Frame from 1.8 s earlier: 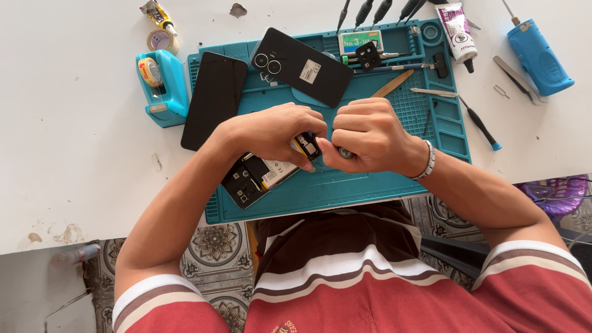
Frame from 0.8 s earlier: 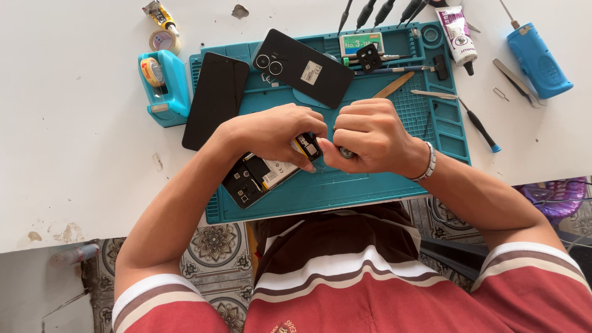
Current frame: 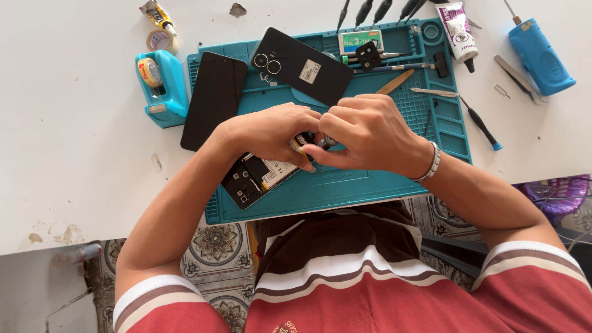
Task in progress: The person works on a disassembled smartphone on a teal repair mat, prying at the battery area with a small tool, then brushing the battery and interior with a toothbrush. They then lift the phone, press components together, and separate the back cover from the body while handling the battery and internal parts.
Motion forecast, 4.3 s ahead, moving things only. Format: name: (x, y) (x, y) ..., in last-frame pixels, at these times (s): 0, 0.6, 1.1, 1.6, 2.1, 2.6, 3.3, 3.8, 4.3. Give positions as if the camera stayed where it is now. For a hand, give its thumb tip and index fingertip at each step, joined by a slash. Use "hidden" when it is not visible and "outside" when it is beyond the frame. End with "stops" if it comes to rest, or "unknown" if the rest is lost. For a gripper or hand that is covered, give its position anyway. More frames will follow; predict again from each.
right hand: (308, 150)/(336, 136) (310, 148)/(320, 134) (312, 149)/(320, 138) (314, 141)/(324, 137) (311, 147)/(325, 142) (312, 144)/(327, 142) (317, 149)/(307, 136) (312, 142)/(311, 132) (314, 161)/(314, 140)

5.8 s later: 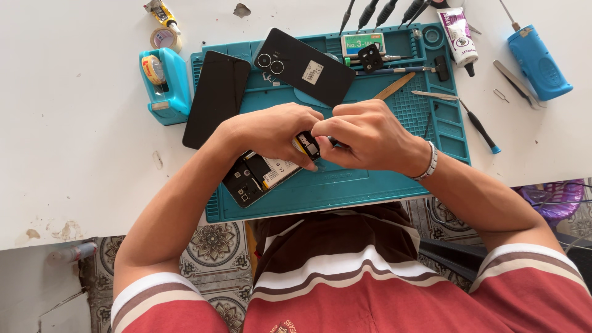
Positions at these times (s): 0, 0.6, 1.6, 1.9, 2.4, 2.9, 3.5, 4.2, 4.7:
left hand: (311, 172)/(314, 151) (310, 171)/(314, 148) (310, 174)/(327, 137) (307, 176)/(320, 147) (314, 168)/(319, 140) (310, 179)/(317, 137) (312, 177)/(328, 130) (310, 178)/(321, 136) (311, 177)/(320, 136)
right hand: (319, 137)/(320, 135) (317, 141)/(314, 139) (324, 129)/(325, 126) (321, 129)/(324, 126) (321, 132)/(323, 130) (323, 127)/(324, 121) (317, 132)/(313, 123) (316, 137)/(317, 135) (319, 136)/(318, 134)

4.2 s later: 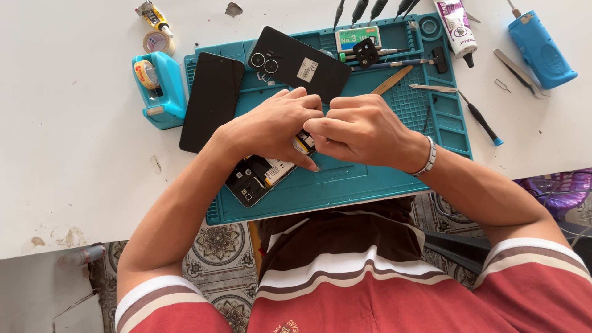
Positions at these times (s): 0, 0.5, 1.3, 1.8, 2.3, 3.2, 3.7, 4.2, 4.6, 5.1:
grey metal precision screwdriver: hidden hidden (332, 136) (341, 111) (338, 116) (338, 118) (327, 134) (335, 157) (357, 185) (357, 185)
left hand: (311, 176)/(321, 133) (312, 175)/(319, 133) (312, 175)/(320, 136) (321, 129)/(317, 121) (315, 115)/(316, 104) (315, 141)/(288, 113) (306, 160)/(285, 120) (315, 165)/(289, 129) (322, 184)/(309, 149) (321, 164)/(300, 136)
right hand: (314, 135)/(316, 133) (318, 134)/(317, 131) (319, 129)/(319, 128) (325, 103)/(327, 98) (322, 108)/(324, 107) (317, 114)/(322, 109) (311, 123)/(327, 118) (318, 134)/(332, 122) (329, 130)/(332, 110) (352, 200)/(350, 160)

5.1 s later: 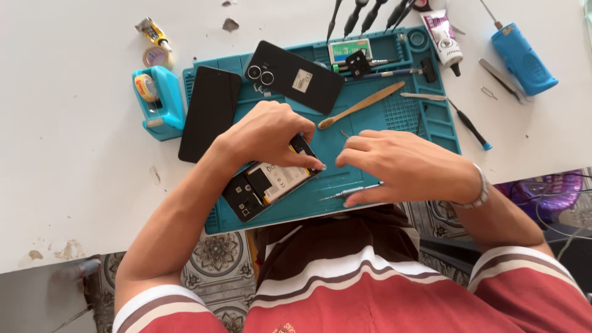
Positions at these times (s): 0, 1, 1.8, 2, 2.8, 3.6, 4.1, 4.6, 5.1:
opened smartphone with exposed battery: (272, 179) (298, 176) stops
grey metal precision screwdriver: (353, 191) hidden hidden (403, 105) stops
wooden toothbrush: (362, 105) (348, 113) (294, 90) (291, 133) (291, 145) (329, 132) (344, 112) (346, 123) (346, 119)
left hand: (318, 171)/(297, 144) (293, 192)/(280, 147) (368, 231)/(385, 204) (369, 210)/(388, 197) (356, 243)/(360, 240) (354, 242)/(363, 233) (354, 245)/(362, 237) (357, 244)/(362, 234) (359, 242)/(365, 234)
right hand: (349, 207)/(346, 167) (360, 114)/(363, 103) (309, 94)/(312, 86) (299, 114)/(329, 119) (300, 125)/(328, 131) (336, 96)/(364, 101) (355, 80)/(374, 80) (342, 92)/(359, 95) (334, 83)/(354, 85)

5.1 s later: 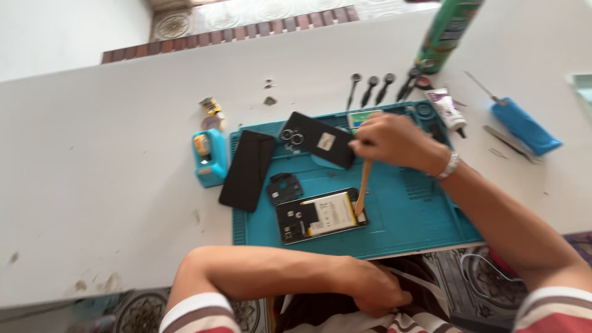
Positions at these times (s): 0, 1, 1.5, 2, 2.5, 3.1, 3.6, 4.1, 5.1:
wooden toothbrush: (365, 176) (356, 162) (314, 192) (313, 204) (312, 218) (310, 226) (311, 224) (312, 222) (311, 207)
right hand: (354, 146)/(372, 149) (359, 131)/(381, 138) (326, 191)/(348, 183) (323, 203)/(353, 197) (323, 215)/(350, 208) (322, 224)/(347, 214) (323, 223)/(349, 212) (324, 223)/(349, 212) (321, 206)/(346, 203)

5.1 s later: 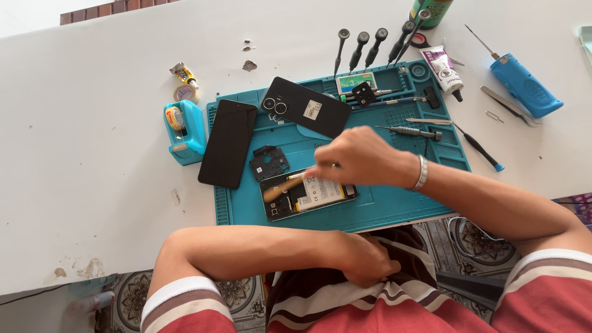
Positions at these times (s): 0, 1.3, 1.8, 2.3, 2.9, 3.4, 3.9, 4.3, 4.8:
wooden toothbrush: (300, 179) (305, 201) (305, 201) (306, 200) (308, 187) (307, 190) (310, 193) (308, 201) (311, 199)
right hand: (310, 179)/(336, 174) (318, 198)/(335, 187) (318, 199)/(333, 188) (319, 195)/(341, 186) (319, 184)/(342, 176) (315, 177)/(338, 176) (318, 181)/(345, 178) (314, 189)/(344, 183) (316, 185)/(348, 180)

